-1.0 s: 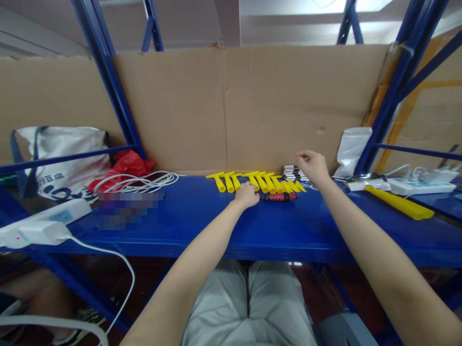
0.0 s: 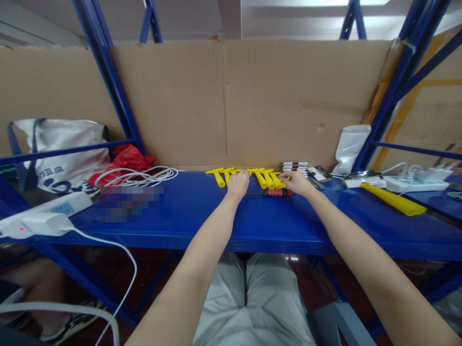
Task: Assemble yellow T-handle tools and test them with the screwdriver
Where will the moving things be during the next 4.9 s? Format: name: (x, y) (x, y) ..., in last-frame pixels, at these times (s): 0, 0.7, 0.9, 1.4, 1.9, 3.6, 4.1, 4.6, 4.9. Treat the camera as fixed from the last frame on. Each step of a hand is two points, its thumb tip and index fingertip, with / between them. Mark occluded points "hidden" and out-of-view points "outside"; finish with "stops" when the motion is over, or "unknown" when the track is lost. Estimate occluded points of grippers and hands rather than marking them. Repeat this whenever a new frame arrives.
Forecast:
yellow T-shaped scraper handle: (244, 173) (259, 167) (274, 168) (287, 169) (279, 171) (245, 192) stops
metal scraper blade: hidden hidden hidden hidden hidden (314, 183) (315, 181) (317, 175) (291, 160)
left hand: (248, 175)/(248, 177) (258, 168)/(261, 169) (269, 173)/(274, 173) (276, 179)/(278, 173) (267, 183)/(268, 175) (260, 184)/(257, 182) stops
right hand: (282, 178)/(276, 178) (279, 173)/(276, 176) (285, 162)/(280, 169) (302, 161)/(298, 162) (293, 164)/(293, 164) (319, 183)/(327, 183) (313, 181)/(321, 181) (319, 174)/(320, 176) (300, 166)/(301, 167)

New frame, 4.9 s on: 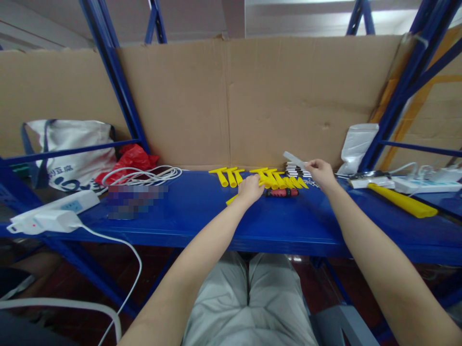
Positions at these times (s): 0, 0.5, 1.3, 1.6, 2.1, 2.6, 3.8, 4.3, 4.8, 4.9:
metal scraper blade: (295, 160) (269, 176) (273, 176) (275, 178) (274, 178) (285, 185) (275, 181) stops
left hand: (263, 184)/(260, 180) (263, 184)/(261, 177) (265, 184)/(271, 176) (267, 185)/(273, 176) (268, 185)/(275, 178) (275, 189)/(284, 182) (267, 187)/(272, 179) stops
right hand: (304, 166)/(305, 167) (276, 176)/(280, 180) (275, 180)/(276, 184) (275, 181)/(276, 183) (277, 183)/(276, 183) (281, 177)/(282, 179) (304, 186)/(305, 185) stops

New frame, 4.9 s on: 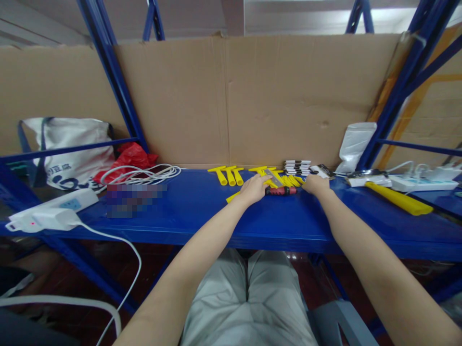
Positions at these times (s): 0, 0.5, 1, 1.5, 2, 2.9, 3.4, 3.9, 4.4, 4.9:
small yellow clamp plate: (304, 179) (307, 171) (306, 176) (297, 169) (289, 167) (276, 183) (276, 184) (271, 179) (273, 182) (274, 184)
right hand: (303, 185)/(306, 181) (313, 167)/(312, 168) (302, 168)/(302, 168) (293, 169)/(293, 167) (288, 167)/(290, 170) (273, 180)/(276, 179) (271, 179)/(280, 181) (309, 174)/(301, 172) (307, 183)/(305, 179) (309, 184)/(304, 181)

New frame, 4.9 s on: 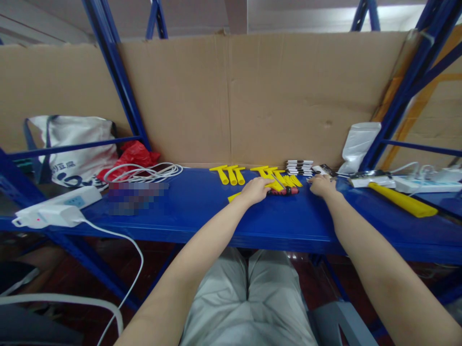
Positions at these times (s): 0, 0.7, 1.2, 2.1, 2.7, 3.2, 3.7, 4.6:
right hand: (311, 185)/(306, 182) (306, 187)/(305, 188) (286, 175)/(285, 177) (279, 174)/(279, 170) (279, 177)/(276, 181) (278, 175)/(275, 178) (317, 179)/(315, 180) (312, 184)/(310, 184)

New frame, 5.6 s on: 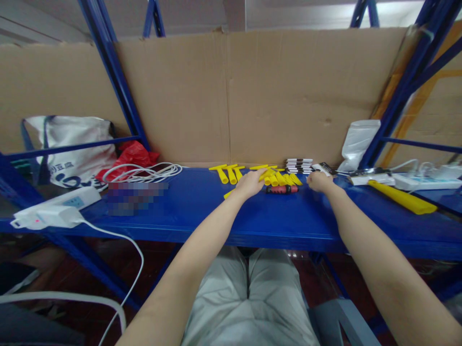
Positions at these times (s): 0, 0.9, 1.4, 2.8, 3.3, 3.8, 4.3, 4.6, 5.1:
yellow T-shaped scraper handle: (247, 184) (251, 196) (251, 196) (251, 196) (251, 195) (248, 194) stops
small yellow clamp plate: (266, 174) (266, 175) (266, 175) (266, 174) (265, 174) (255, 171) stops
red and black screwdriver: (279, 189) (279, 189) (279, 189) (279, 189) (279, 189) (279, 189) (284, 174) (304, 165) (301, 163)
left hand: (262, 180)/(266, 169) (269, 183)/(268, 181) (270, 183)/(269, 181) (270, 184)/(270, 181) (269, 182)/(268, 180) (259, 178)/(259, 176) stops
right hand: (309, 181)/(306, 182) (276, 175)/(277, 176) (273, 177)/(275, 179) (272, 178)/(269, 171) (274, 179)/(277, 173) (287, 195)/(292, 192) (293, 163)/(299, 170) (316, 145)/(320, 156) (316, 145)/(319, 156)

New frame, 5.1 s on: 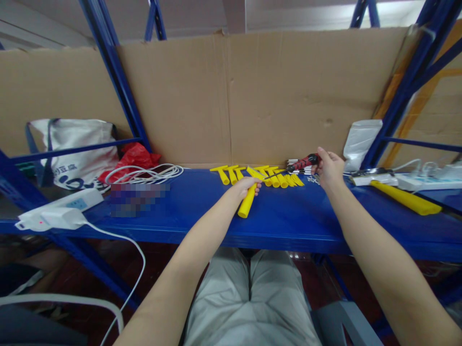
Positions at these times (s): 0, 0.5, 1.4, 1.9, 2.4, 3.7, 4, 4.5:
right hand: (317, 145)/(321, 156) (317, 145)/(320, 155) (317, 145)/(322, 156) (316, 146)/(320, 155) (308, 150)/(313, 152) (312, 146)/(311, 155) stops

